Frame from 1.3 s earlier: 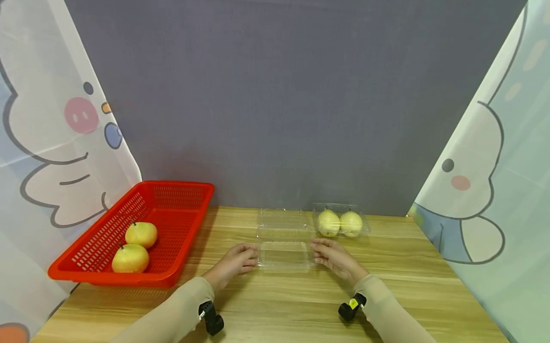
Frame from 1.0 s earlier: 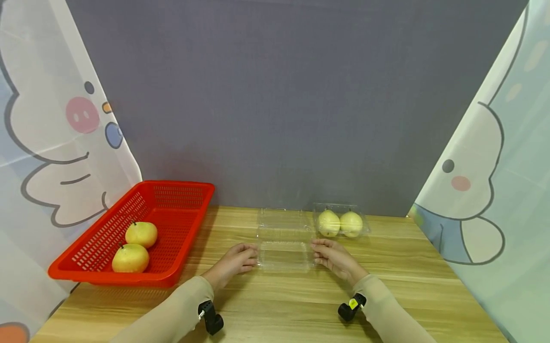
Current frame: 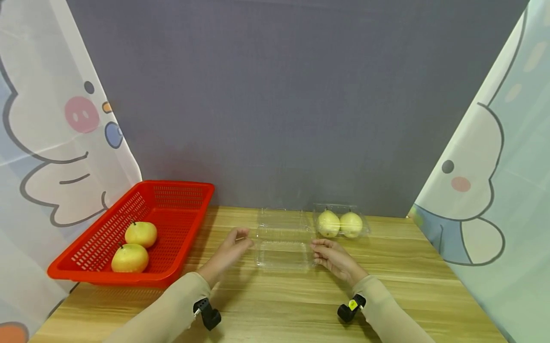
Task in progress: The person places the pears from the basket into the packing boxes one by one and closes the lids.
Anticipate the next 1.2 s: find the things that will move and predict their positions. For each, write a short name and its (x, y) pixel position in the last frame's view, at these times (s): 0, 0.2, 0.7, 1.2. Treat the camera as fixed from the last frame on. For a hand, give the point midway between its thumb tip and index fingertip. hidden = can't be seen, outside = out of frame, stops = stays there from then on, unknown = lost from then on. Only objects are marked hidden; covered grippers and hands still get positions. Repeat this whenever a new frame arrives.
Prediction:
left hand: (249, 240) (247, 233) (234, 214) (216, 202)

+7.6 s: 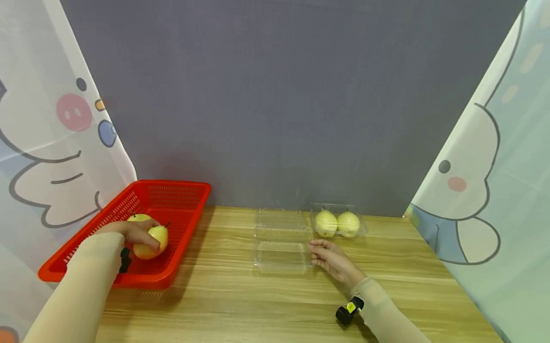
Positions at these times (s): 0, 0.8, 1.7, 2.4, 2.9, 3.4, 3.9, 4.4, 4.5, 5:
yellow pear: (150, 242) (160, 219) (177, 208) (196, 204) (212, 212) (231, 219) (252, 223) (270, 230) (273, 231) (284, 234)
left hand: (150, 245) (160, 219) (176, 205) (197, 203) (214, 212) (236, 218) (257, 222) (276, 226) (280, 227) (291, 229)

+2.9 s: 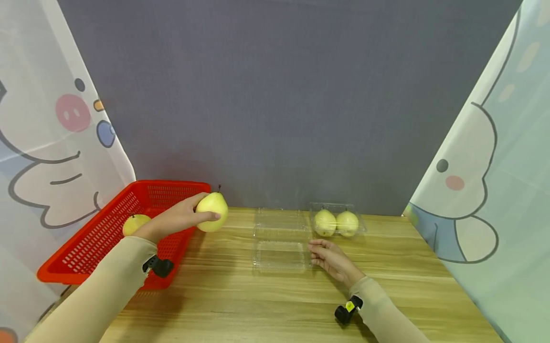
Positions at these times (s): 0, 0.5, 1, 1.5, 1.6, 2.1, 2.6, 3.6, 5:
yellow pear: (211, 212) (231, 219) (252, 223) (269, 230) (272, 231) (284, 234) (290, 235) (295, 246) (292, 248)
left hand: (214, 212) (235, 218) (256, 222) (276, 226) (279, 227) (290, 229) (296, 236) (301, 245) (297, 248)

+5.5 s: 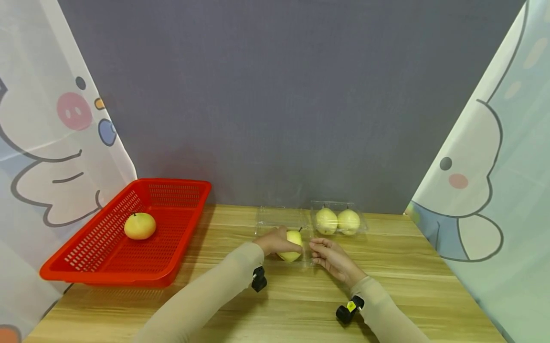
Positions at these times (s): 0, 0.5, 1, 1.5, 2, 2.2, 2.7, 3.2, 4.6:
left hand: (296, 246) (293, 246) (301, 248) (304, 252) (305, 252) (301, 249) (291, 239) (284, 233) (219, 202)

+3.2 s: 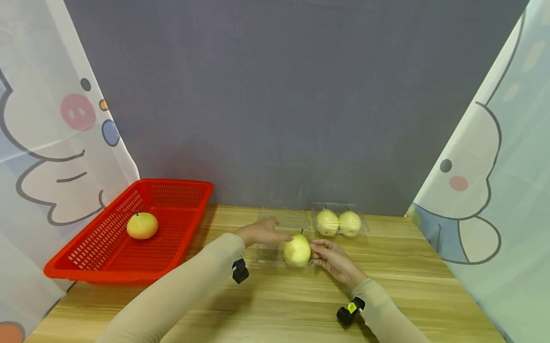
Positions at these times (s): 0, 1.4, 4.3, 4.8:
left hand: (285, 234) (221, 203) unknown

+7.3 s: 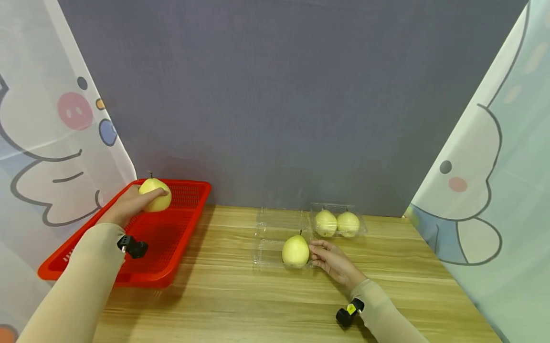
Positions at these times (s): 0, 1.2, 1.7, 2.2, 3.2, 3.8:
yellow pear: (155, 195) (173, 192) (188, 196) (206, 201) (239, 219) (254, 224)
left hand: (156, 197) (168, 188) (185, 192) (204, 199) (239, 217) (256, 225)

